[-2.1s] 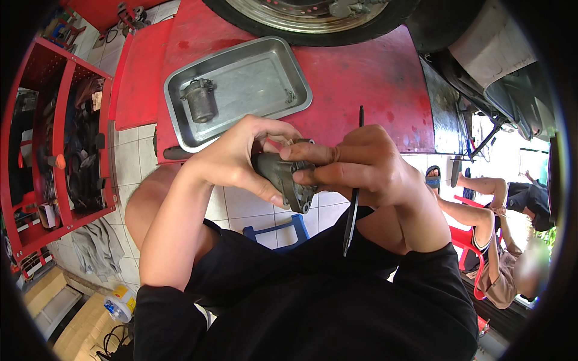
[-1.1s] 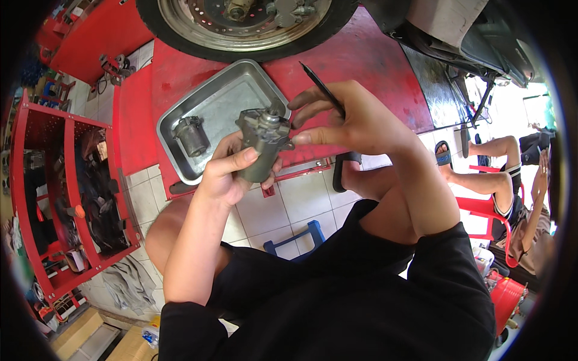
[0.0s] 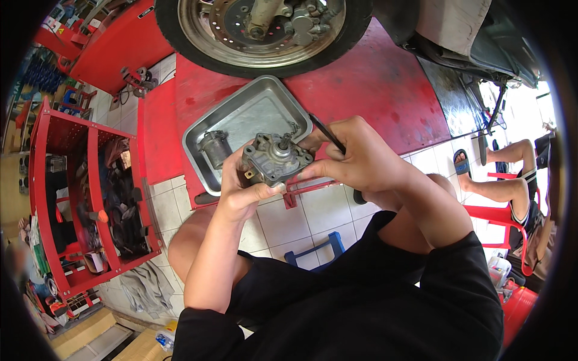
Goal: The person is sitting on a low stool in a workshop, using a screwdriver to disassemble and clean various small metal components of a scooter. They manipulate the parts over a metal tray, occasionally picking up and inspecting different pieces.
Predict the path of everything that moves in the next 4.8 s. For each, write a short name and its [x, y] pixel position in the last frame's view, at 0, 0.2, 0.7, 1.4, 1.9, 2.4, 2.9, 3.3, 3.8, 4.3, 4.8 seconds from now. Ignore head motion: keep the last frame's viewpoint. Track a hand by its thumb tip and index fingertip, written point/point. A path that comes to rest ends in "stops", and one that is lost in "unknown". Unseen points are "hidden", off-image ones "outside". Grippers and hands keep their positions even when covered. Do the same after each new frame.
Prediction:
grey metal starter motor with shaft: [275, 160] [277, 161] [278, 161] [284, 165] [275, 156] [257, 150] [269, 147] [264, 142] [215, 140] [212, 150] [240, 165]
long black screwdriver bit: [331, 137] [331, 140] [331, 139] [338, 137] [335, 137] [335, 132] [327, 139] [322, 132] [315, 116] [309, 121] [309, 114]
left hand: [279, 190]/[277, 149] [282, 192]/[279, 151] [287, 191]/[281, 147] [295, 189]/[276, 141] [282, 187]/[274, 141] [251, 166]/[269, 130] [267, 148]/[278, 137] [278, 149]/[263, 136] [231, 132]/[219, 119] [155, 141]/[201, 117] [184, 136]/[245, 122]
right hand: [307, 176]/[308, 151] [310, 174]/[306, 145] [314, 169]/[306, 143] [318, 171]/[311, 144] [308, 169]/[298, 127] [311, 149]/[297, 115] [318, 146]/[306, 122] [313, 140]/[306, 116] [305, 126]/[306, 119] [300, 127]/[295, 121] [300, 129]/[300, 115]

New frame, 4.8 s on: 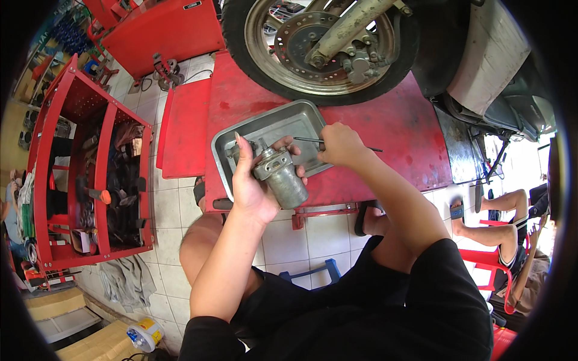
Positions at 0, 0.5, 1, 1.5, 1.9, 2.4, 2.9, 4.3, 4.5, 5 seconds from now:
grey metal starter motor with shaft: [280, 177] [294, 180] [309, 182] [310, 186] [310, 188] [312, 190] [309, 191] stops
long black screwdriver bit: [336, 143] [355, 142] [351, 184] [336, 178] [336, 178] [340, 185] [336, 188] [382, 162] [379, 166] [376, 167]
left hand: [231, 136]/[291, 138] [255, 138]/[306, 143] [287, 138]/[316, 148] [292, 138]/[322, 151] [293, 140]/[322, 153] [287, 141]/[323, 161] [284, 144]/[319, 164] [289, 146]/[308, 158] stops
right hand: [326, 155]/[327, 143] [345, 152]/[342, 147] [332, 185]/[327, 172] [327, 182]/[318, 174] [316, 185]/[319, 173] [312, 185]/[317, 170] [310, 187]/[312, 171] [371, 166]/[363, 163] [363, 169]/[355, 165] [358, 170]/[359, 150]

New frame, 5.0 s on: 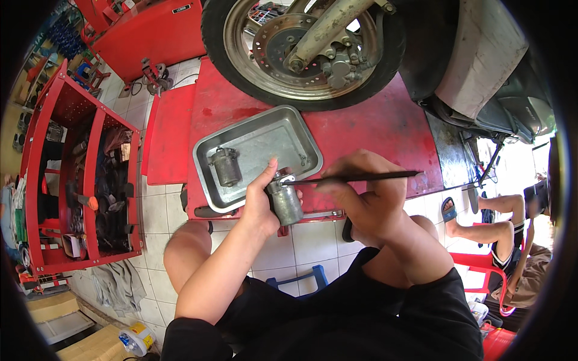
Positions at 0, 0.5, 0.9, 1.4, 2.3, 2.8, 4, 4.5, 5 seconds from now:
grey metal starter motor with shaft: [284, 199] [288, 202] [284, 201] [286, 204] [271, 194] [252, 182] [262, 188] [270, 190] [278, 195]
long black screwdriver bit: [352, 178] [352, 168] [349, 173] [352, 192] [345, 136] [323, 152] [319, 138] [317, 166] [314, 174]
left hand: [271, 156]/[290, 170] [275, 158]/[294, 174] [271, 156]/[290, 174] [273, 157]/[292, 176] [248, 147]/[274, 166] [222, 138]/[248, 155] [239, 147]/[266, 162] [249, 145]/[278, 161] [257, 147]/[289, 165]
right hand: [334, 181]/[334, 160] [329, 173]/[333, 122] [320, 180]/[327, 134] [325, 192]/[319, 176] [335, 132]/[326, 135] [315, 159]/[318, 153] [311, 148]/[312, 136] [302, 173]/[301, 163] [297, 184]/[294, 171]

